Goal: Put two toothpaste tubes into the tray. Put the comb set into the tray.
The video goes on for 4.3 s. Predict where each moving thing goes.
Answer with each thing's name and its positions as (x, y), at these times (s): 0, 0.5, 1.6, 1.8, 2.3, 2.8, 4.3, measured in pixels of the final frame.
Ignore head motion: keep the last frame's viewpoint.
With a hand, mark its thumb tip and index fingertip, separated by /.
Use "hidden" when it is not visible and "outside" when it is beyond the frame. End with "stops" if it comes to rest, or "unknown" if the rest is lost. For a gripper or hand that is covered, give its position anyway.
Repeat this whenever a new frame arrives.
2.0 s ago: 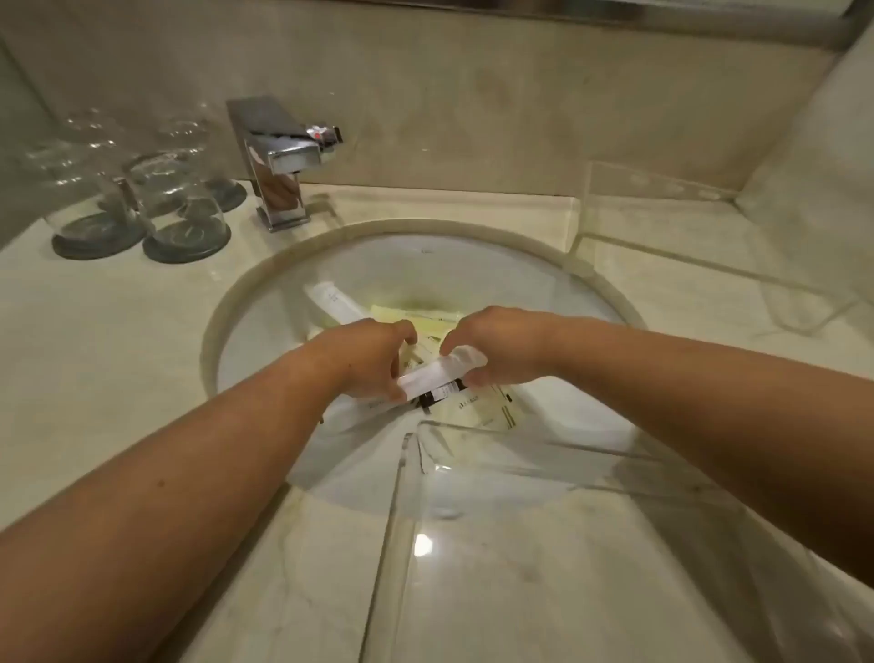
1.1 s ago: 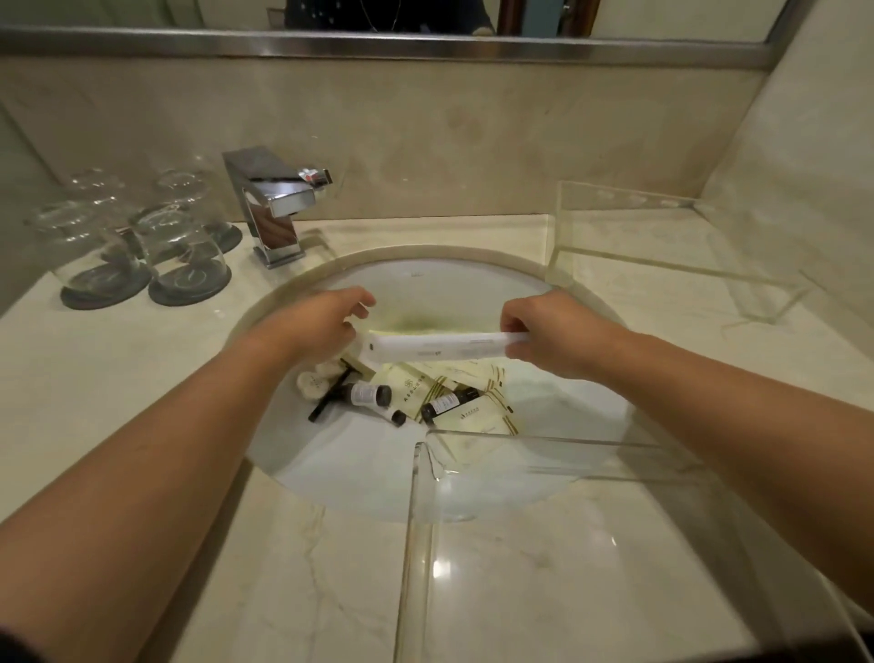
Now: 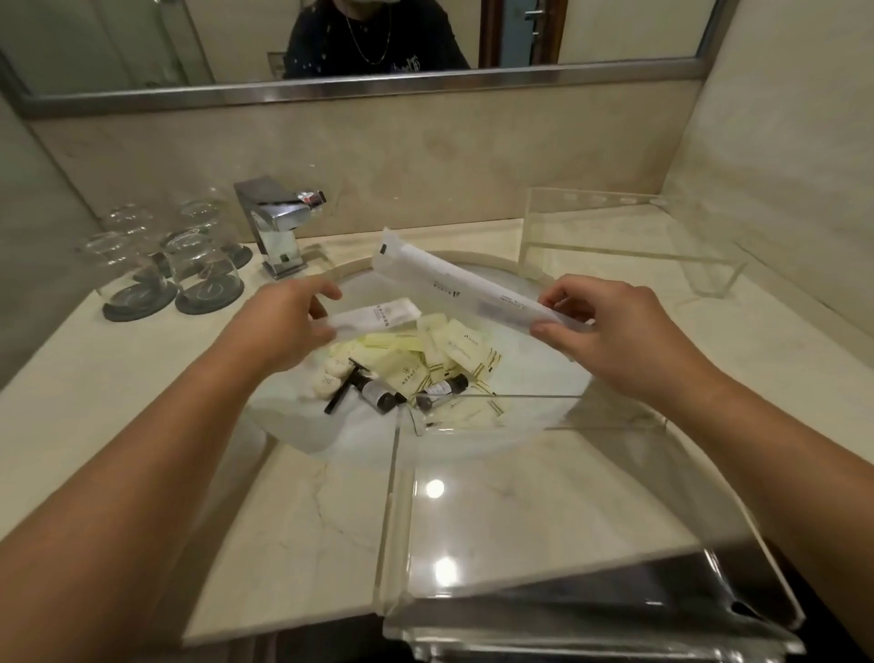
long white dental kit packet: (471, 288) (553, 419) (523, 442) (538, 457) stops
long white dental kit packet: (366, 320) (437, 305) (507, 361) (537, 389) (546, 433) (545, 437) (525, 441)
left hand: (334, 325)/(339, 293) (404, 333)/(401, 286) (470, 377)/(480, 324) (498, 397)/(513, 349) (516, 424)/(525, 414) (517, 443)/(525, 428) (369, 328)/(375, 324)
right hand: (533, 328)/(538, 317) (623, 438)/(623, 422) (584, 464)/(565, 434) (628, 421)/(622, 372) (601, 456)/(576, 431) (598, 447)/(579, 418) (434, 328)/(434, 336)

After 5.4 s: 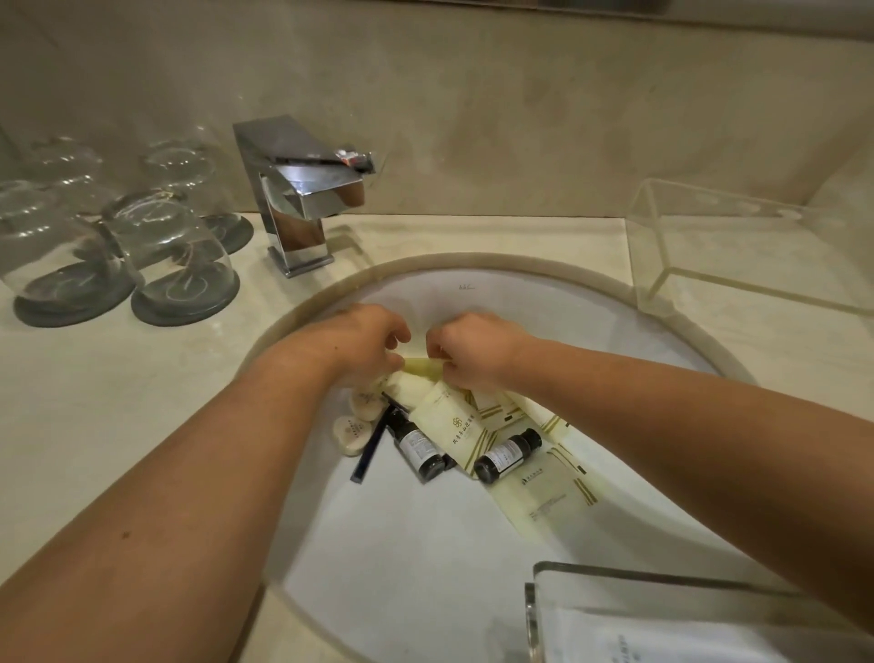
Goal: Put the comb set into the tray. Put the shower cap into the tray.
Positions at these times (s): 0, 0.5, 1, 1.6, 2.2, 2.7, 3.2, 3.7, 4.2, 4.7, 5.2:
long pale yellow comb packet: (421, 368) (425, 332) (460, 307) (642, 460) outside outside outside outside outside outside outside
long pale yellow comb packet: hidden (425, 336) (461, 314) (672, 496) outside outside outside outside outside outside outside
left hand: (404, 356)/(411, 333) (418, 329)/(407, 327) (409, 300)/(400, 303) (526, 458)/(547, 412) outside/(729, 652) outside outside outside outside outside (659, 630)/(649, 568)
right hand: (446, 368)/(436, 358) (441, 330)/(430, 315) (504, 325)/(492, 293) (749, 518)/(747, 484) outside outside outside outside outside outside outside/(812, 637)

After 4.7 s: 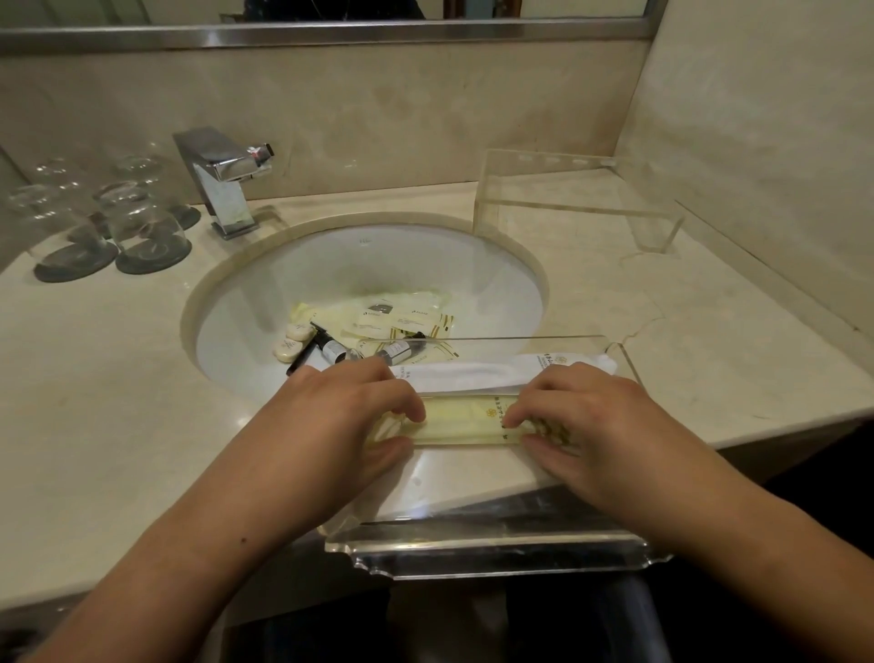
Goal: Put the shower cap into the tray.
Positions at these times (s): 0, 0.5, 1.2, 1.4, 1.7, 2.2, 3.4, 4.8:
long pale yellow striped packet: (311, 292) (311, 292) (311, 292) (311, 292) (319, 284) (339, 296) (332, 231) (483, 405)
left hand: (416, 448)/(425, 423) (370, 312)/(378, 300) (311, 316)/(331, 289) (315, 317)/(337, 291) (337, 325)/(352, 301) (337, 330)/(353, 307) (321, 257)/(318, 250) (429, 454)/(424, 404)
right hand: (522, 447)/(504, 434) (449, 324)/(442, 311) (367, 322)/(362, 298) (348, 344)/(343, 298) (368, 338)/(365, 300) (407, 348)/(412, 317) (378, 266)/(381, 256) (546, 446)/(526, 380)

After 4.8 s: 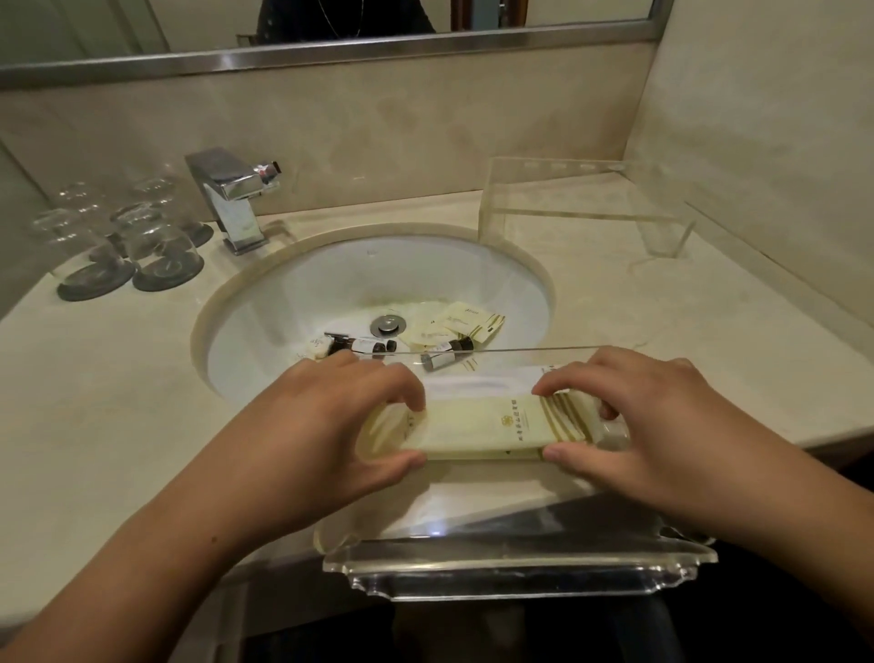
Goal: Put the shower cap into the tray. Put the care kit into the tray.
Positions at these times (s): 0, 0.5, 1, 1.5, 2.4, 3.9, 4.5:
long pale yellow striped packet: (478, 424) (467, 426) (463, 427) stops
square cream shower cap packet: (464, 323) (464, 323) (464, 323) (464, 323) (448, 324) (412, 294) (444, 298)
left hand: (427, 472)/(422, 420) (418, 470)/(423, 436) (419, 466)/(421, 437) (401, 390)/(401, 382) (427, 347)/(440, 304) (394, 264)/(402, 230) (395, 329)/(403, 312)
right hand: (546, 464)/(527, 394) (523, 456)/(505, 432) (516, 452)/(498, 436) (492, 404)/(479, 376) (471, 344)/(457, 315) (445, 292)/(418, 275) (465, 284)/(445, 268)

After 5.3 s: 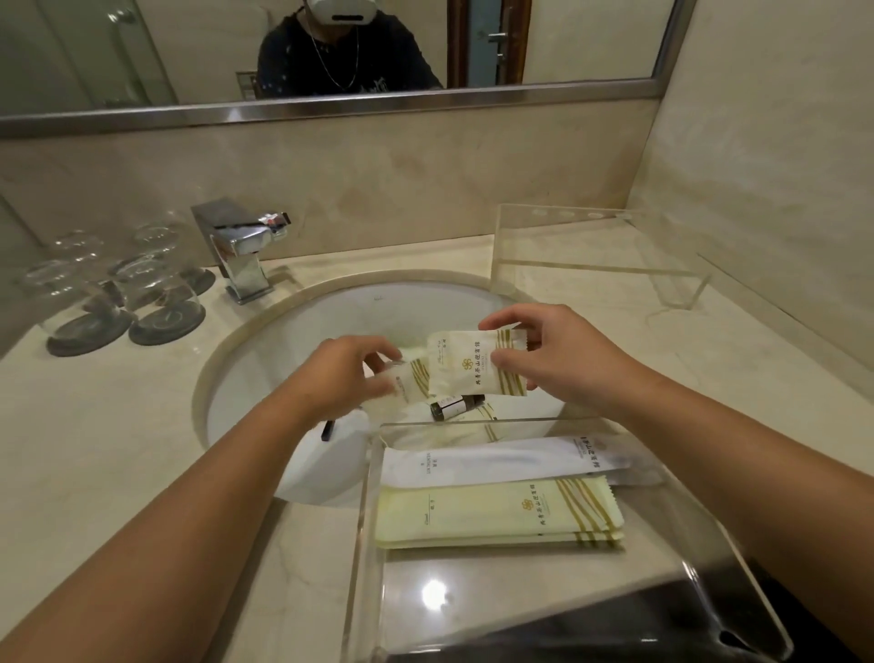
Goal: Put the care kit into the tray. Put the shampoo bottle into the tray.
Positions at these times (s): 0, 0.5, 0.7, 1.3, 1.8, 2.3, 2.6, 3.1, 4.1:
square cream shower cap packet: (478, 362) (510, 385) (525, 457) (541, 613) hidden hidden hidden hidden hidden
square cream shower cap packet: (400, 385) (401, 368) (429, 443) (461, 572) (470, 573) (473, 577) (471, 581) (452, 583) (452, 583)
left hand: (393, 381)/(401, 358) (368, 360)/(371, 331) (394, 433)/(403, 402) (429, 571)/(436, 536) (464, 616)/(469, 546) (460, 617)/(469, 556) (458, 594)/(469, 539) (406, 387)/(417, 377) (430, 400)/(450, 359)
right hand: (493, 351)/(479, 328) (532, 370)/(516, 342) (534, 426)/(501, 398) (532, 543)/(487, 497) (498, 611)/(525, 560) (501, 614)/(518, 602) (499, 605)/(519, 585) (486, 387)/(488, 382) (477, 445)/(461, 410)

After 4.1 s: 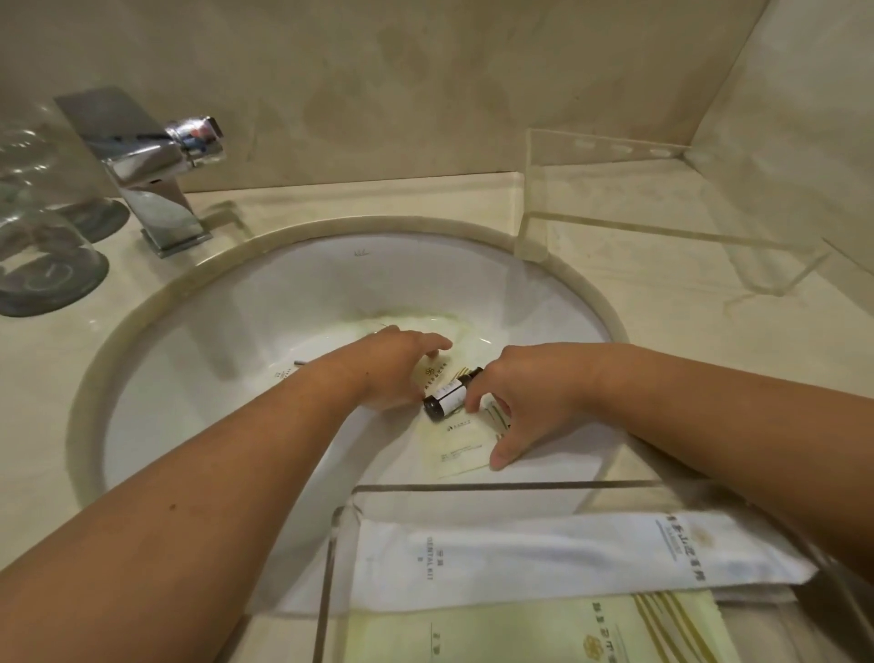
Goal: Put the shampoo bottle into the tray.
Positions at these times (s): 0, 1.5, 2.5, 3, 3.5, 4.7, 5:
square cream care kit packet: (467, 440) (504, 376) outside outside outside outside outside
square cream care kit packet: (434, 369) (414, 310) outside outside outside hidden hidden
left hand: (424, 391)/(452, 337) (412, 297)/(408, 271) (725, 650)/(708, 594) outside outside outside outside
right hand: (487, 467)/(465, 409) (522, 402)/(534, 362) outside outside outside outside outside

